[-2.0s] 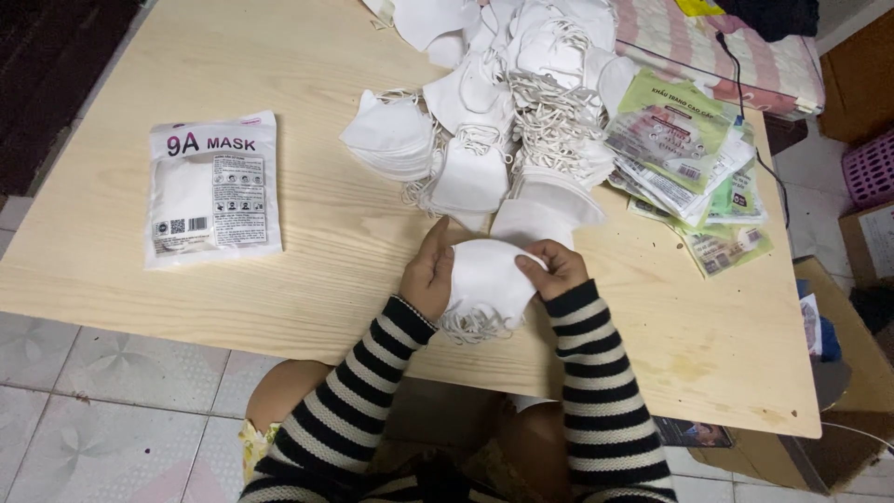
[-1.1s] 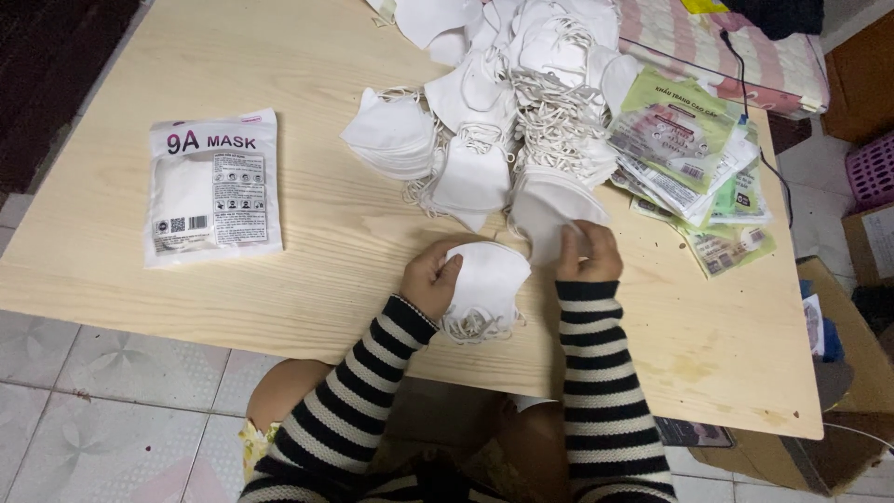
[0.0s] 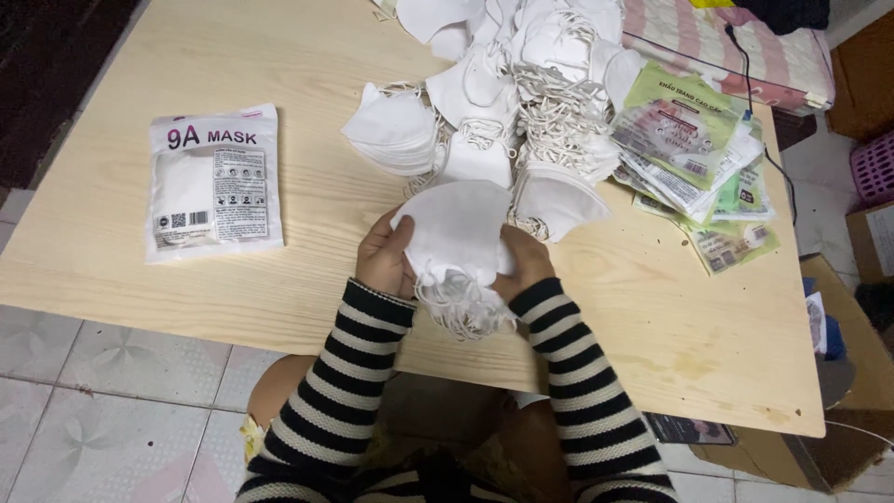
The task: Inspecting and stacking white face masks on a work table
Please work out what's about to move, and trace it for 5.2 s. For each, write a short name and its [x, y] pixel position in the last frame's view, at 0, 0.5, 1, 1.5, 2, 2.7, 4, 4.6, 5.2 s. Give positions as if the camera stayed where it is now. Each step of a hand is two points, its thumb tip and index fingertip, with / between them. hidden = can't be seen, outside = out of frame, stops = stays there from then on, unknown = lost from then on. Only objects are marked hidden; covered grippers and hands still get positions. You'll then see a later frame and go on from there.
stack of white face masks: [455, 245] [451, 238] [479, 273] [469, 271] [484, 280] stops
white face mask: hidden hidden [553, 227] [528, 261] [488, 278] hidden hidden hidden hidden
white face mask: hidden hidden hidden hidden [564, 219] [558, 221] [491, 281] hidden hidden
white face mask: hidden hidden hidden hidden hidden hidden [563, 216] [554, 223] [503, 285]
left hand: [406, 218]/[409, 204] [406, 215]/[408, 203] [452, 242]/[460, 226] [452, 247]/[445, 214] [456, 256]/[446, 219] [458, 258]/[449, 220] [463, 260]/[450, 218] [466, 261]/[452, 218] [451, 255]/[439, 218]
right hand: [480, 272]/[499, 227] [497, 254]/[514, 224] [578, 220]/[592, 205] [557, 236]/[566, 229] [527, 244]/[532, 233] [561, 231]/[574, 219] [522, 240]/[541, 223] [560, 228]/[569, 222] [518, 273]/[524, 246]

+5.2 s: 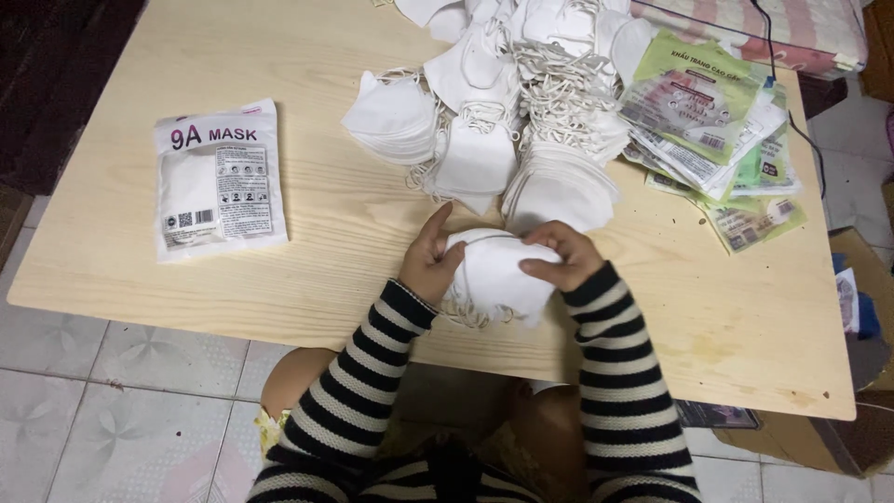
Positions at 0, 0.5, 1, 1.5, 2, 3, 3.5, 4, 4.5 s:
white face mask: [562, 204] [562, 204] [549, 210] [550, 234] [495, 275] hidden hidden hidden hidden
white face mask: hidden hidden hidden hidden [564, 200] [570, 226] [540, 276] [499, 275] hidden
white face mask: hidden hidden hidden hidden hidden hidden hidden [553, 202] [537, 217]
left hand: [453, 246]/[439, 209] [463, 250]/[446, 207] [466, 253]/[453, 209] [467, 246]/[483, 244] [474, 246]/[475, 237] stops
right hand: [520, 263]/[525, 235] [526, 237]/[530, 224] [561, 218]/[576, 209] [593, 208]/[604, 207] [535, 233]/[540, 222] [618, 211]/[628, 216] [565, 242]/[572, 231] [536, 226]/[549, 216] [555, 227]/[567, 226]

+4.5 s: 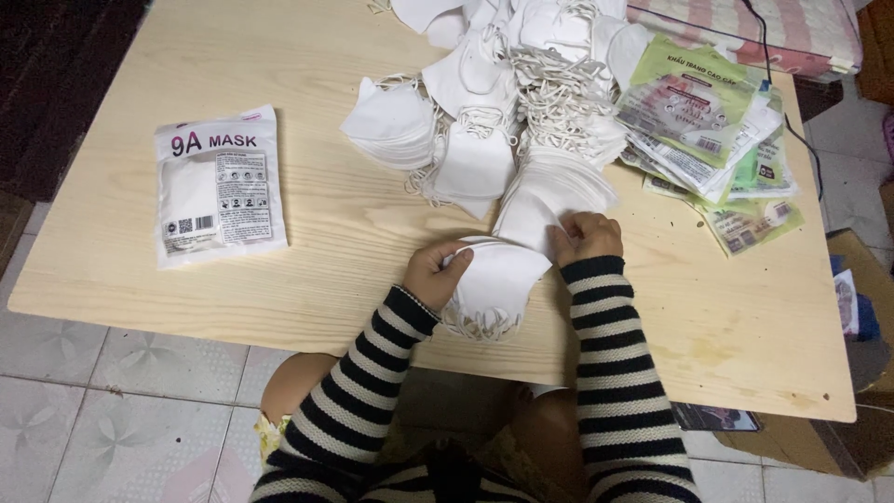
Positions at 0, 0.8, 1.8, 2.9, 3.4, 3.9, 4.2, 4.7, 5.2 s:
white face mask: [535, 219] [502, 277] hidden hidden hidden hidden hidden hidden hidden
white face mask: hidden [547, 206] [553, 206] [502, 277] hidden hidden hidden hidden hidden
white face mask: hidden hidden hidden [547, 207] [547, 209] [554, 207] [575, 195] [503, 276] [502, 275]
left hand: [470, 248]/[474, 245] [475, 245]/[478, 250] [470, 262]/[488, 256] [479, 256]/[479, 254] [478, 257]/[477, 254] [472, 249]/[475, 249] stops
right hand: [553, 230]/[564, 228] [519, 250]/[524, 244] [579, 209]/[588, 206] [568, 230]/[589, 212] [585, 218]/[594, 214] [596, 213]/[603, 218] [623, 208]/[632, 217] [543, 247]/[543, 246] [553, 228]/[574, 208]

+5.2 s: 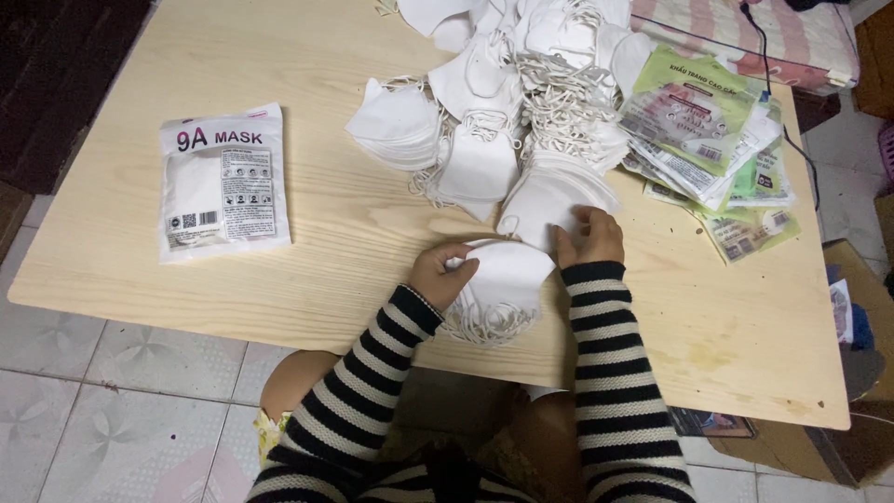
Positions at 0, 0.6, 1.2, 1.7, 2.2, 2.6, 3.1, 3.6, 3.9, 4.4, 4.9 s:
stack of white face masks: [500, 285] [501, 285] [502, 286] [505, 289] [499, 286] [499, 278] [481, 261] [444, 227] [443, 233] [411, 218] [401, 219]
white face mask: [543, 211] [556, 215] [507, 283] hidden hidden hidden hidden hidden hidden hidden hidden
white face mask: hidden hidden [557, 199] [545, 209] [568, 214] [502, 267] hidden hidden hidden hidden hidden
white face mask: hidden hidden hidden hidden hidden [547, 204] [547, 204] [547, 204] [547, 204] [463, 249] [451, 283]
left hand: [474, 258]/[475, 251] [472, 266]/[485, 260] [483, 257]/[484, 252] [486, 261]/[486, 252] [477, 251]/[479, 243] [457, 233]/[480, 237] [436, 217]/[451, 215] [381, 208]/[396, 196] [399, 215]/[409, 202] [375, 207]/[383, 201] [366, 203]/[375, 196]
right hand: [557, 232]/[578, 213] [589, 213]/[593, 213] [555, 230]/[558, 224] [565, 228]/[584, 223] [615, 217]/[623, 218] [538, 244]/[542, 243] [500, 269]/[527, 233] [507, 263]/[521, 233] [568, 214]/[600, 191] [480, 251]/[477, 239] [457, 272]/[456, 255]

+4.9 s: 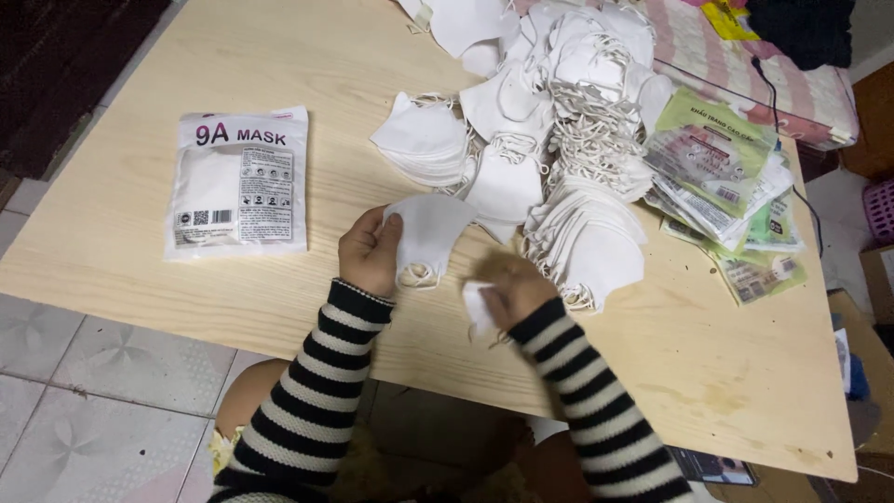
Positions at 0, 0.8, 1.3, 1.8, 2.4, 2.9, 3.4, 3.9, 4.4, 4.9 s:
stack of white face masks: [426, 235] [488, 332] [505, 339] [507, 343] [519, 338] [504, 325] [490, 310] [493, 321] stops
white face mask: [482, 306] [500, 336] hidden hidden hidden hidden hidden hidden hidden hidden
white face mask: [603, 260] [603, 260] [603, 260] [603, 260] [603, 260] [590, 252] [583, 287] [504, 319] [497, 319] [493, 322]
left hand: [391, 216]/[401, 209] [479, 295]/[497, 296] [496, 295]/[512, 309] [498, 289]/[509, 294] [505, 297]/[517, 298] [482, 285]/[493, 280] [469, 275]/[476, 268] [480, 279]/[490, 277] [473, 274]/[486, 277] [480, 279]/[486, 280]
right hand: [477, 294]/[475, 276] [506, 316]/[511, 288] [519, 314]/[529, 292] [525, 314]/[532, 308] [559, 282]/[563, 271] [588, 265]/[619, 247] [606, 280]/[613, 273] [521, 294]/[527, 283] [513, 293]/[523, 293] [513, 295]/[521, 296]

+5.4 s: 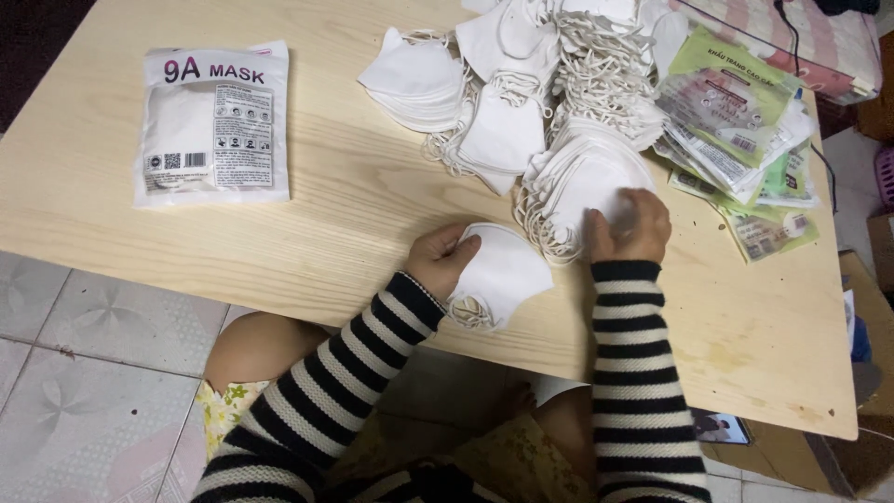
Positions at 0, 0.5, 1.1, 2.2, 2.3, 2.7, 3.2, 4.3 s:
white face mask: [587, 197] [588, 205] [510, 264] [501, 264] hidden hidden hidden hidden
white face mask: hidden hidden [595, 197] [602, 193] [592, 207] [505, 264] [507, 263] hidden
white face mask: hidden hidden hidden hidden hidden [589, 195] [588, 199] [506, 259]
left hand: [482, 234]/[486, 225] [477, 233]/[480, 224] [464, 225]/[476, 219] [473, 231]/[477, 219] [474, 231]/[479, 219] [466, 217]/[470, 216] [473, 232]/[478, 220] [459, 215]/[476, 215]
right hand: [595, 214]/[627, 195] [634, 205]/[639, 206] [544, 234]/[551, 230] [647, 210]/[661, 213] [637, 222]/[649, 222] [535, 252]/[541, 246] [594, 228]/[649, 208] [547, 244]/[550, 243]

